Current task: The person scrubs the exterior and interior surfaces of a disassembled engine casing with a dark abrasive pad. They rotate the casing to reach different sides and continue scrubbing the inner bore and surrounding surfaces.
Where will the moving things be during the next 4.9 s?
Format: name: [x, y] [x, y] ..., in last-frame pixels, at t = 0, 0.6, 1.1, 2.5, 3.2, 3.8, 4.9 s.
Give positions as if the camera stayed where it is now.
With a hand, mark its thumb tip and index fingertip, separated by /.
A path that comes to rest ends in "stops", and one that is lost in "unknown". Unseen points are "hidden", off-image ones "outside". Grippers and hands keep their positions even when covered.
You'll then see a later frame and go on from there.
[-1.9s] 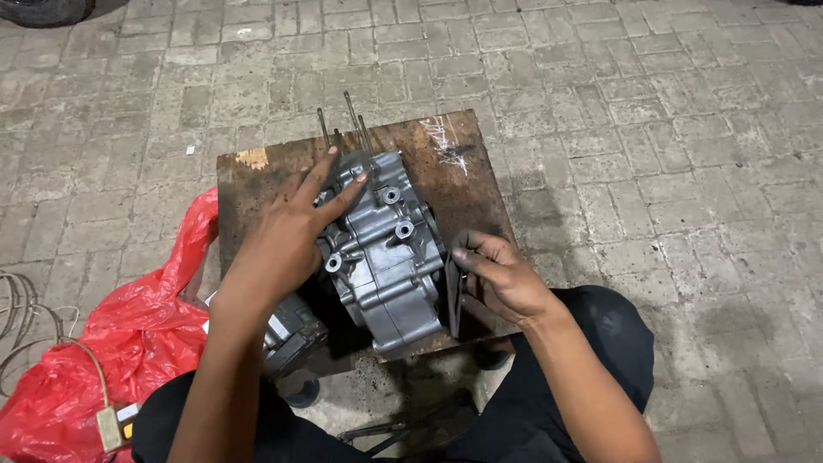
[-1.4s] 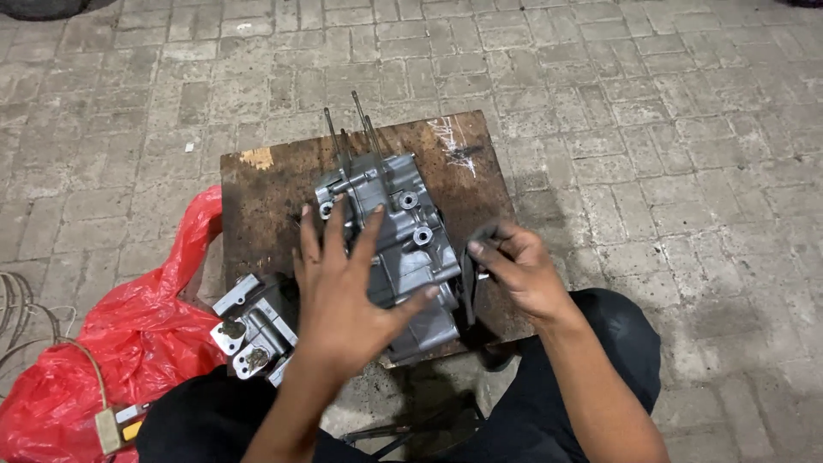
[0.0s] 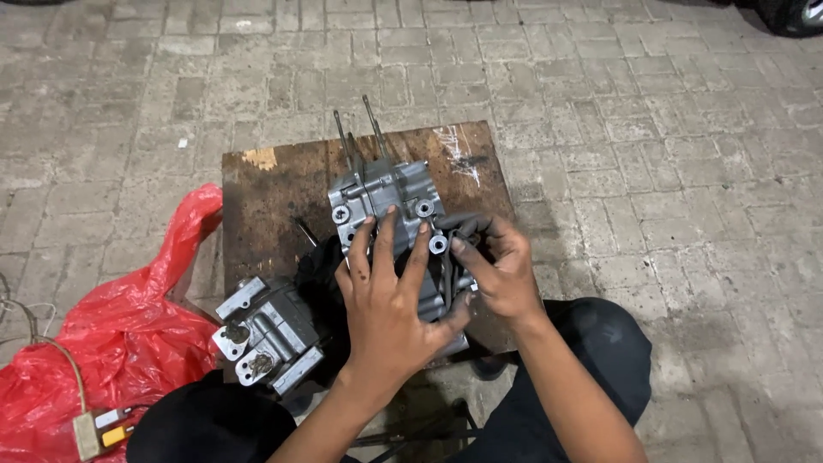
silver engine casing with long studs: [396, 251] [401, 264] [393, 263] [414, 246] stops
dark abrasive pad: [451, 261] [470, 231] [466, 211] [454, 304] [472, 278] [442, 264] [461, 243]
left hand: [482, 301]/[430, 226] [486, 323]/[421, 250] [465, 330]/[409, 245] [416, 339]/[416, 259] [417, 345]/[411, 256] [417, 338]/[415, 253] [424, 344]/[421, 258]
right hand: [454, 253]/[458, 243] [474, 220]/[475, 207] [465, 194]/[469, 175] [445, 308]/[445, 302] [452, 287]/[466, 282] [421, 289]/[426, 264] [436, 244]/[463, 254]

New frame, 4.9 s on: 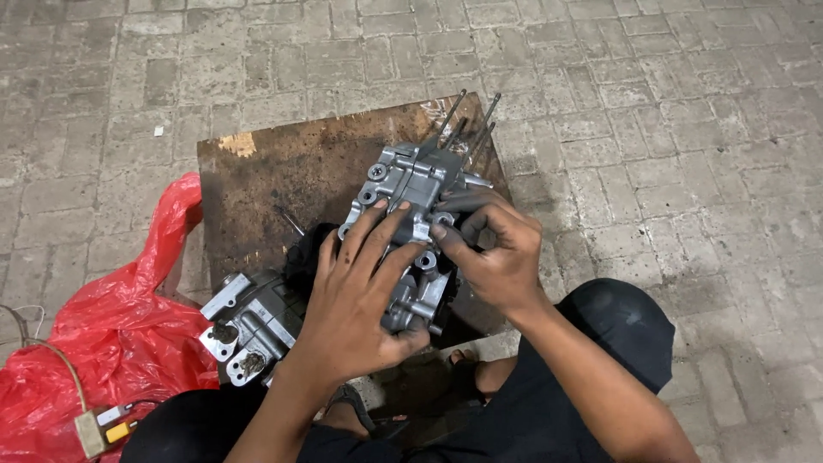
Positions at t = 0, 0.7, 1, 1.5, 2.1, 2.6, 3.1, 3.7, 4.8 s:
dark abrasive pad: [463, 231] [456, 227] [445, 222] [477, 188] [522, 200] [480, 246] [475, 260] [532, 211] [481, 200]
left hand: [428, 335]/[421, 248] [430, 351]/[405, 256] [427, 349]/[404, 246] [428, 351]/[414, 250] [437, 335]/[433, 254] [437, 339]/[432, 258] [429, 348]/[433, 261] [431, 343]/[438, 264] [417, 341]/[427, 257]
right hand: [437, 234]/[466, 243] [450, 253]/[441, 236] [448, 247]/[449, 240] [480, 177]/[487, 190] [517, 195]/[539, 185] [477, 251]/[470, 238] [484, 274]/[461, 250] [511, 226]/[503, 197] [498, 219]/[462, 205]

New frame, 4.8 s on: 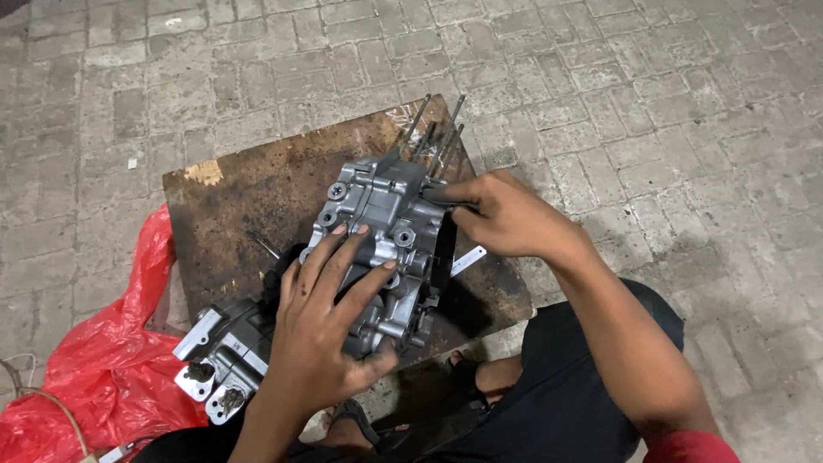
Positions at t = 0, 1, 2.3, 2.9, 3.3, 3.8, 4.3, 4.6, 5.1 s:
dark abrasive pad: [450, 199] [481, 269] [461, 284] [462, 302] [450, 303] [446, 309] [427, 335] stops
left hand: [395, 350]/[394, 265] [391, 344]/[376, 257] [395, 345]/[390, 261] [387, 348]/[387, 260] [391, 345]/[382, 252] [399, 348]/[377, 250] [384, 349]/[372, 245] [381, 346]/[372, 243] [386, 344]/[366, 239]
right hand: [468, 217]/[432, 205] [504, 286]/[486, 253] [455, 286]/[466, 289] [466, 312]/[464, 298] [449, 317]/[437, 286] [449, 318]/[434, 310] [433, 362]/[423, 341] [436, 356]/[420, 337] [429, 350]/[415, 343]

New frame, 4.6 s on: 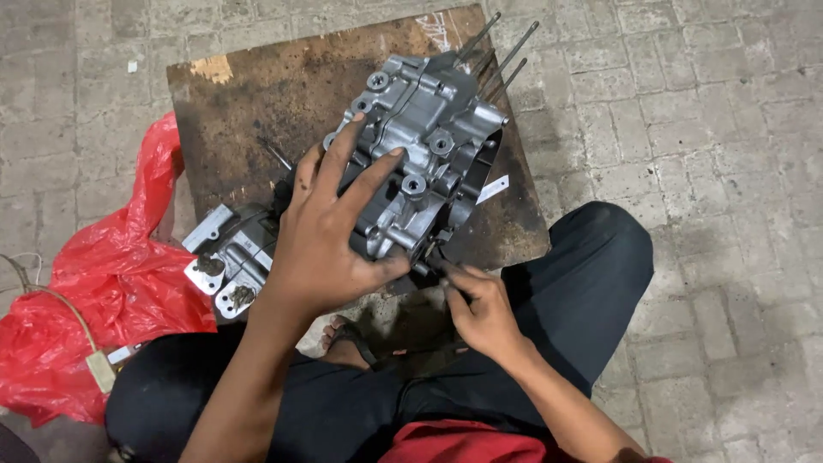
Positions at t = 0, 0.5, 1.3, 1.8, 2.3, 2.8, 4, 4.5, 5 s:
dark abrasive pad: [441, 268] [436, 268] [447, 263] [456, 220] [456, 220] [467, 217] [456, 222] [461, 229] [465, 216]
left hand: [400, 267]/[402, 155] [406, 265]/[397, 151] [408, 265]/[397, 153] [415, 289]/[321, 209] [420, 270]/[360, 191] [431, 272]/[354, 157] [414, 255]/[368, 107] [409, 250]/[372, 115] [412, 252]/[374, 110]
right hand: [449, 290]/[435, 271] [442, 285]/[427, 277] [461, 285]/[442, 264] [453, 234]/[454, 214] [457, 234]/[458, 215] [476, 234]/[472, 212] [454, 230]/[465, 222] [456, 228]/[474, 238] [455, 211]/[467, 223]

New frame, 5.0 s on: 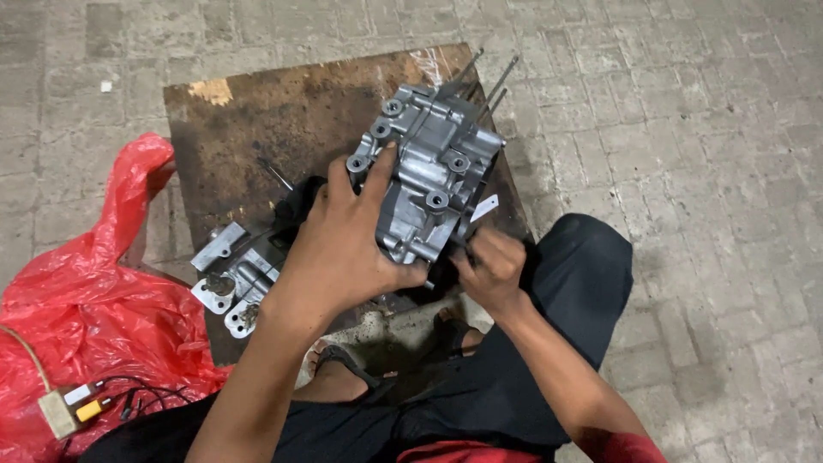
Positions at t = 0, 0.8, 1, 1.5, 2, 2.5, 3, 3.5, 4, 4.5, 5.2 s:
dark abrasive pad: [463, 246] [469, 249] [467, 251] [467, 253] [465, 252] [466, 248] [475, 261] [471, 264] [473, 271] [469, 268] [451, 289]
left hand: [419, 279]/[387, 148] [441, 283]/[391, 153] [422, 281]/[388, 157] [423, 281]/[389, 156] [421, 284]/[387, 155] [422, 285]/[390, 156] [419, 283]/[392, 157] [418, 285]/[387, 157] [425, 283]/[391, 158] stops
right hand: [453, 241]/[465, 252] [466, 248]/[473, 256] [463, 259]/[473, 235] [463, 259]/[468, 239] [457, 255]/[457, 242] [452, 256]/[451, 248] [469, 268]/[458, 260] [457, 267]/[464, 259] [462, 274]/[459, 260] [452, 278]/[465, 262] [459, 293]/[461, 277]

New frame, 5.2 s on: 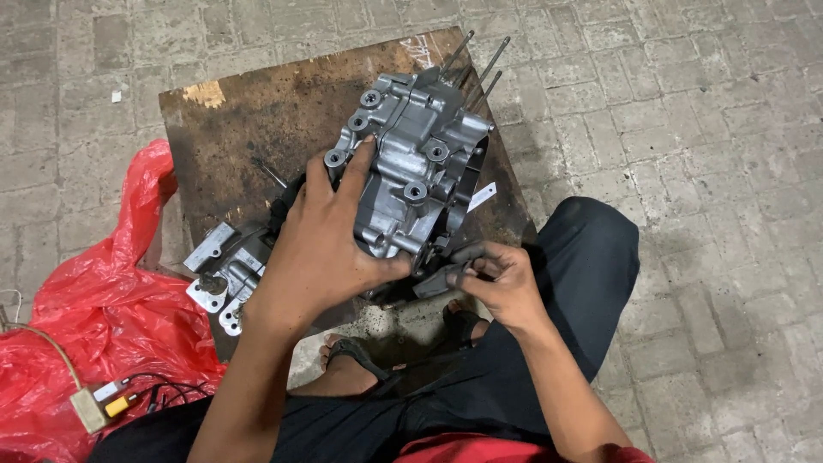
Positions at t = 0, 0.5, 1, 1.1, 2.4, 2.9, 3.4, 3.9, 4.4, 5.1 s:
silver engine casing with long studs: [404, 171] [407, 172] [407, 172] [405, 172] [400, 174] [384, 172] [377, 171] [368, 176] [362, 176] [351, 171]
dark abrasive pad: [444, 278] [445, 262] [462, 247] [463, 238] [482, 234] [456, 218] [465, 199] [462, 192] [459, 182] [441, 137]
left hand: [408, 273]/[366, 144] [405, 272]/[367, 146] [405, 271]/[369, 146] [406, 272]/[368, 143] [385, 255]/[353, 131] [368, 202]/[309, 127] [349, 181]/[323, 166] [314, 189]/[294, 187] [303, 179]/[295, 193] [299, 190]/[275, 221]
right hand: [453, 282]/[453, 265] [450, 259]/[452, 255] [441, 242]/[453, 233] [443, 239]/[453, 229] [475, 231]/[470, 219] [450, 215]/[450, 212] [459, 200]/[456, 200] [460, 201]/[456, 197] [452, 186]/[449, 186] [438, 146]/[438, 139]

